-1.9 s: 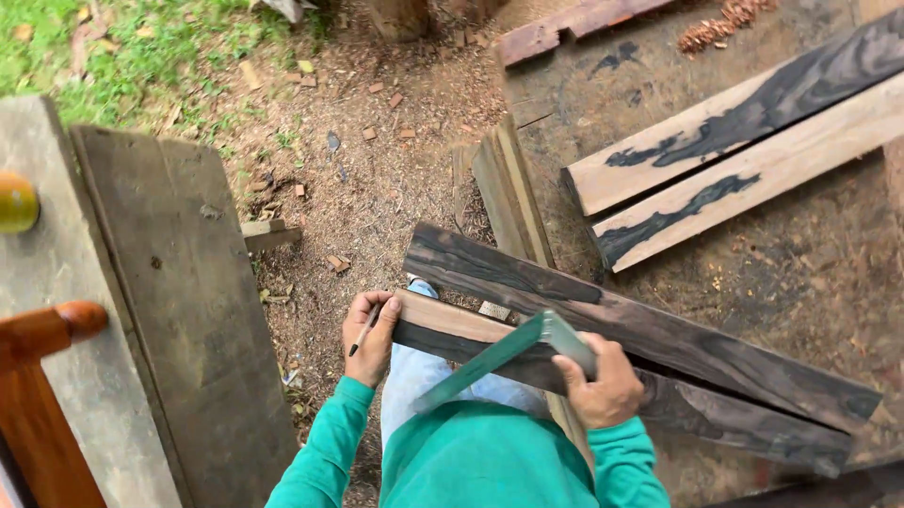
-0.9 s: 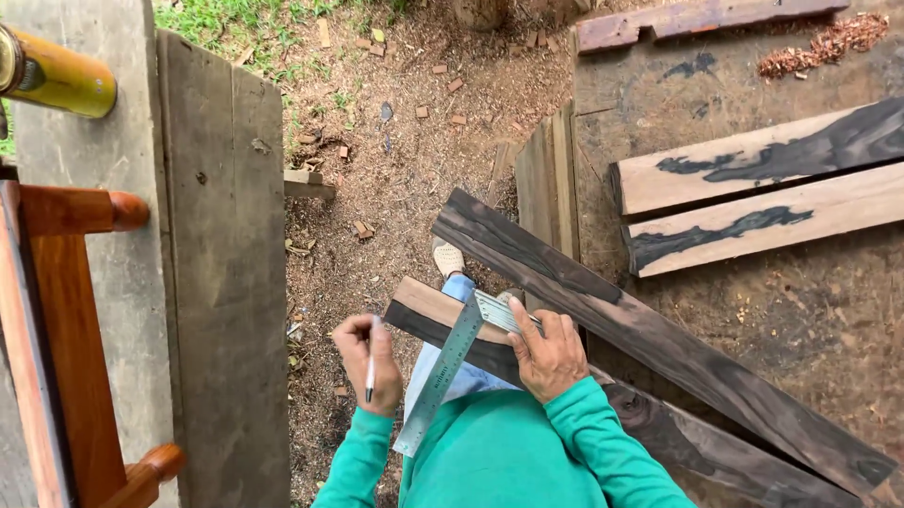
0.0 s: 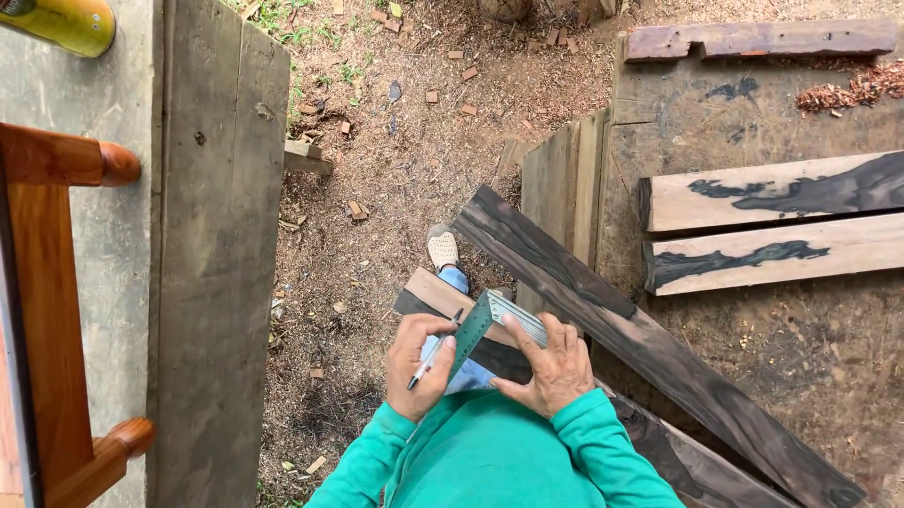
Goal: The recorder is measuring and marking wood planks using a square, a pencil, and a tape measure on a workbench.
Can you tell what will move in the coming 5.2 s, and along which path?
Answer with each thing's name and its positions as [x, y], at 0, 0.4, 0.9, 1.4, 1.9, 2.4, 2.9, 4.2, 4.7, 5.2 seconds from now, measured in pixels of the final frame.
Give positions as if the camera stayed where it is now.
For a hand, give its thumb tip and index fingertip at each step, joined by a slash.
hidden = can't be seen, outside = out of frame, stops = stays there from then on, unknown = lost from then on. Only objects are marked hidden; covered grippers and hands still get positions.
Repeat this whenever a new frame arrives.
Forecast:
metal try square: [480, 322] [483, 318] [483, 317] [483, 317] [477, 326] [478, 323] [464, 338] [513, 205] stops
marking pen: [432, 353] [439, 357] [436, 357] [433, 358] [408, 373] [426, 355] [316, 374] [459, 252] [457, 252] [452, 240]
left hand: [449, 339]/[448, 327] [456, 339]/[457, 328] [457, 340]/[456, 328] [455, 339]/[455, 327] [431, 357]/[429, 351] [448, 339]/[448, 328] [338, 350]/[357, 362] [474, 257]/[480, 268] [474, 255]/[480, 264] [432, 240]/[442, 250]
right hand: [497, 387]/[512, 315] [498, 383]/[505, 318] [497, 383]/[506, 320] [498, 382]/[507, 318] [497, 381]/[507, 319] [496, 383]/[503, 320] [503, 369]/[513, 315] [486, 306]/[470, 252] [487, 303]/[474, 251] [491, 304]/[475, 257]

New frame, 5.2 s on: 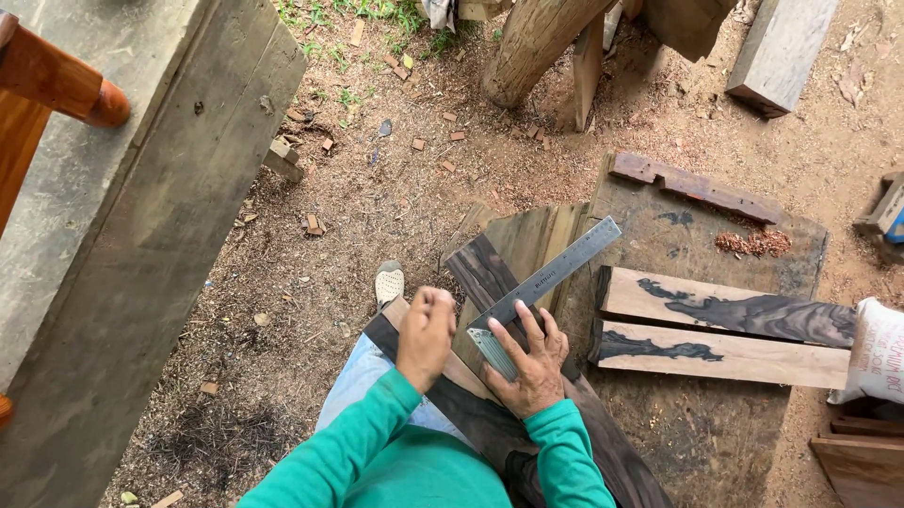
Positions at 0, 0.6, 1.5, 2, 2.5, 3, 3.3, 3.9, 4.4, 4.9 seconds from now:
metal try square: [537, 285] [542, 259] [542, 253] [544, 260] [585, 329] [618, 447] [642, 445] [656, 398] [665, 396] [674, 408]
marking pen: [465, 300] [478, 286] [479, 278] [428, 299] [538, 349] [585, 374] [612, 370] [615, 375] [637, 407] [647, 417]
long dark streaked plank: [569, 381] [569, 381] [569, 381] [569, 381] [583, 366] [587, 407] [599, 407] [615, 394] [639, 408] [650, 412]
left hand: [450, 298]/[453, 307] [496, 284]/[499, 271] [499, 275]/[501, 266] [459, 294]/[460, 284] [519, 399]/[536, 374] [541, 413]/[577, 388] [564, 405]/[596, 390] [572, 410]/[605, 395] [604, 432]/[628, 427] [613, 439]/[641, 439]
right hand: [489, 368]/[491, 323] [485, 349]/[488, 307] [482, 337]/[488, 300] [501, 335]/[511, 304] [596, 405]/[594, 385] [586, 502]/[586, 487] [601, 496]/[604, 483] [615, 421]/[616, 419] [630, 429]/[624, 421] [643, 441]/[636, 429]

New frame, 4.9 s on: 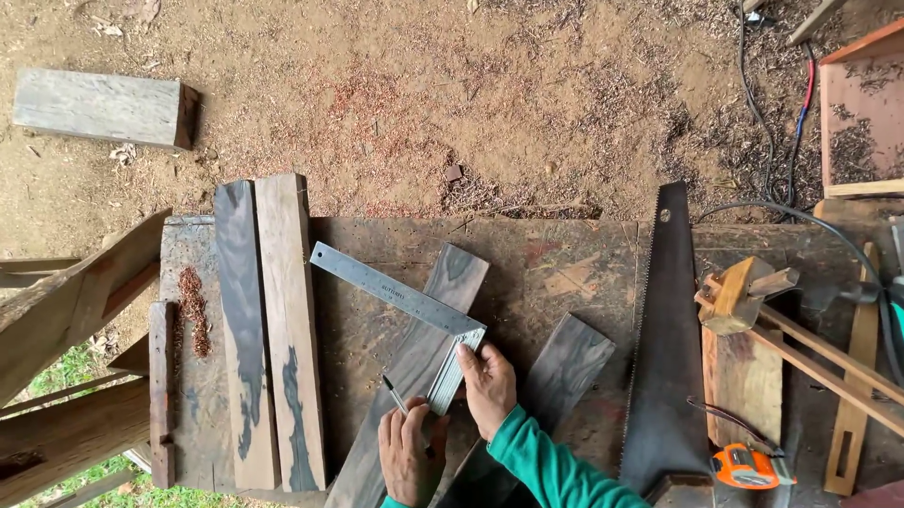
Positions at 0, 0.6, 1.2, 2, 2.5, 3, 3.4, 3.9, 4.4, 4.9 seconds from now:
metal try square: [417, 303] [418, 301] [422, 305] [431, 313] [429, 312] [428, 306] [494, 441] [545, 412] [569, 422] [572, 424]
marking pen: [395, 397] [394, 393] [406, 326] [404, 282] [402, 274] [426, 329] [443, 370] [465, 419] [466, 432] [456, 444]
left hand: [442, 420]/[424, 403] [441, 418]/[422, 401] [414, 324]/[425, 318] [429, 283]/[421, 290] [426, 278]/[418, 284] [397, 300]/[393, 301] [474, 463]/[475, 433] [470, 425]/[469, 412] [481, 436]/[480, 430] [475, 447]/[475, 434]
right hand: [462, 346]/[453, 349] [461, 342]/[454, 356] [462, 347]/[454, 352] [459, 349]/[454, 358] [459, 351]/[455, 361] [468, 357]/[460, 362] [512, 491]/[512, 421] [491, 493]/[495, 460] [476, 461]/[475, 402] [471, 463]/[475, 408]

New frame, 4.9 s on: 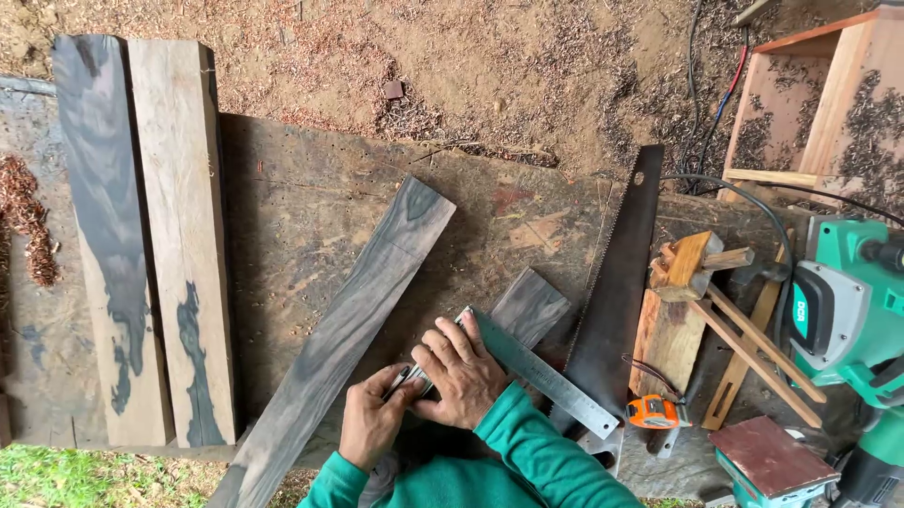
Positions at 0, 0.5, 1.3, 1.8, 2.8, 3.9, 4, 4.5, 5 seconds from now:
metal try square: [511, 354] [513, 352] [512, 351] [513, 352] [534, 359] [540, 360] [540, 358] [540, 357] [523, 337]
marking pen: [397, 382] [397, 380] [400, 380] [401, 380] [491, 320] [518, 312] [519, 311] [505, 305] [453, 302]
left hand: [416, 383]/[416, 370] [416, 381]/[416, 367] [420, 382]/[419, 369] [421, 381]/[420, 369] [509, 335]/[509, 326] [530, 326]/[530, 317] [529, 326]/[530, 315] [527, 319]/[524, 312] [468, 304]/[463, 296]
right hand: [413, 399]/[417, 346] [413, 399]/[418, 347] [416, 403]/[418, 351] [416, 402]/[420, 351] [492, 333]/[492, 321] [420, 369]/[426, 340] [421, 364]/[424, 340] [418, 370]/[423, 333] [420, 374]/[420, 319]

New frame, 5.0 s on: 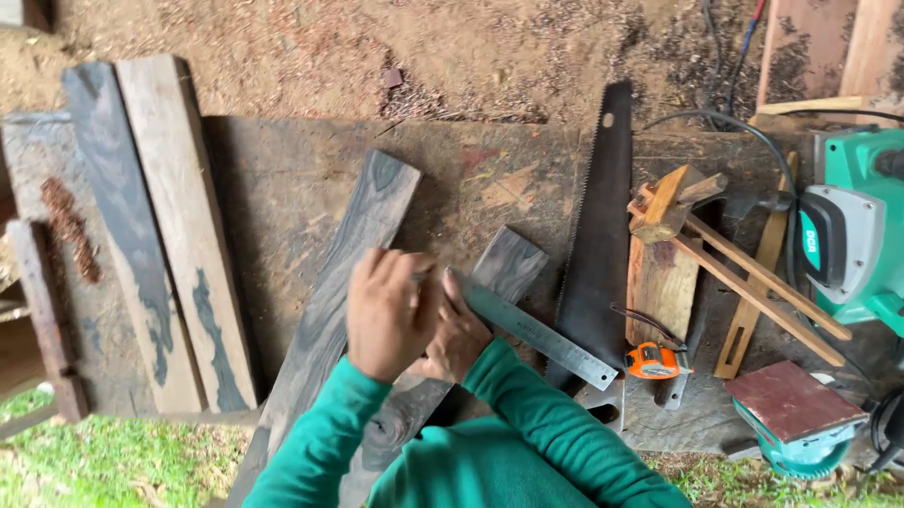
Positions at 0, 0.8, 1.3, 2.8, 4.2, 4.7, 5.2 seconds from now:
metal try square: [508, 317] [460, 374] [457, 377] [401, 474] [359, 428] outside outside
marking pen: [420, 278] [384, 409] [350, 423] hidden hidden hidden hidden
long dark plank with knot and pale corner: [407, 409] [400, 382] [351, 381] [322, 389] [319, 375] [277, 450] [270, 440]
long dark streaked plank: [322, 327] [322, 327] [322, 327] [286, 339] [280, 352] [242, 402] [233, 399]
left hand: [435, 280]/[429, 272] [407, 424]/[360, 394] [358, 418]/[315, 409] [243, 492]/[223, 469] [240, 490]/[225, 468] outside outside
right hand: [407, 356]/[404, 302] [441, 415]/[465, 364] [443, 397]/[460, 369] [400, 482]/[393, 466] [265, 389]/[241, 359] [207, 476]/[170, 464] outside

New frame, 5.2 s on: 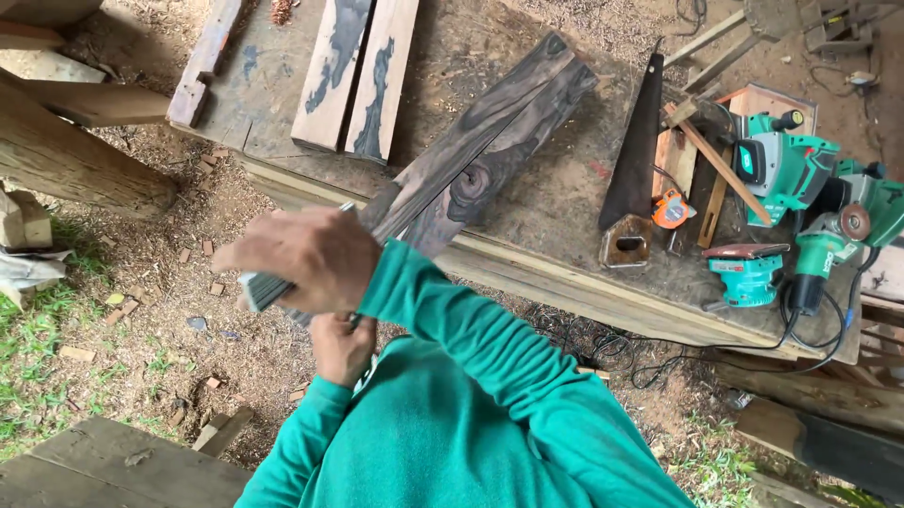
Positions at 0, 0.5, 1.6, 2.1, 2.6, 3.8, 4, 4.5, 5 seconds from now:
metal try square: [275, 279] [183, 368] [237, 327] [291, 276] [305, 207] [361, 109] [363, 113] [405, 102] [594, 193]
long dark plank with knot and pale corner: [463, 198] [466, 204] [545, 193] [582, 161] [592, 174] [587, 161] [583, 164] [581, 108] [581, 108]
long dark streaked plank: [431, 169] [427, 180] [514, 178] [546, 149] [556, 165] [552, 150] [550, 157] [549, 93] [549, 93]
left hand: [376, 313]/[370, 323] [237, 386]/[253, 387] [280, 355]/[285, 375] [317, 328]/[315, 338] [319, 263]/[314, 270] [353, 152]/[340, 160] [354, 155]/[341, 162] [387, 140]/[369, 141] [373, 105]/[339, 82]
right hand: [245, 311]/[214, 259] [359, 352]/[278, 295] [494, 289]/[436, 274] [523, 319]/[497, 250] [505, 251]/[567, 220] [511, 248]/[562, 213] [509, 253]/[558, 217] [482, 154]/[500, 136] [611, 182]/[593, 188]

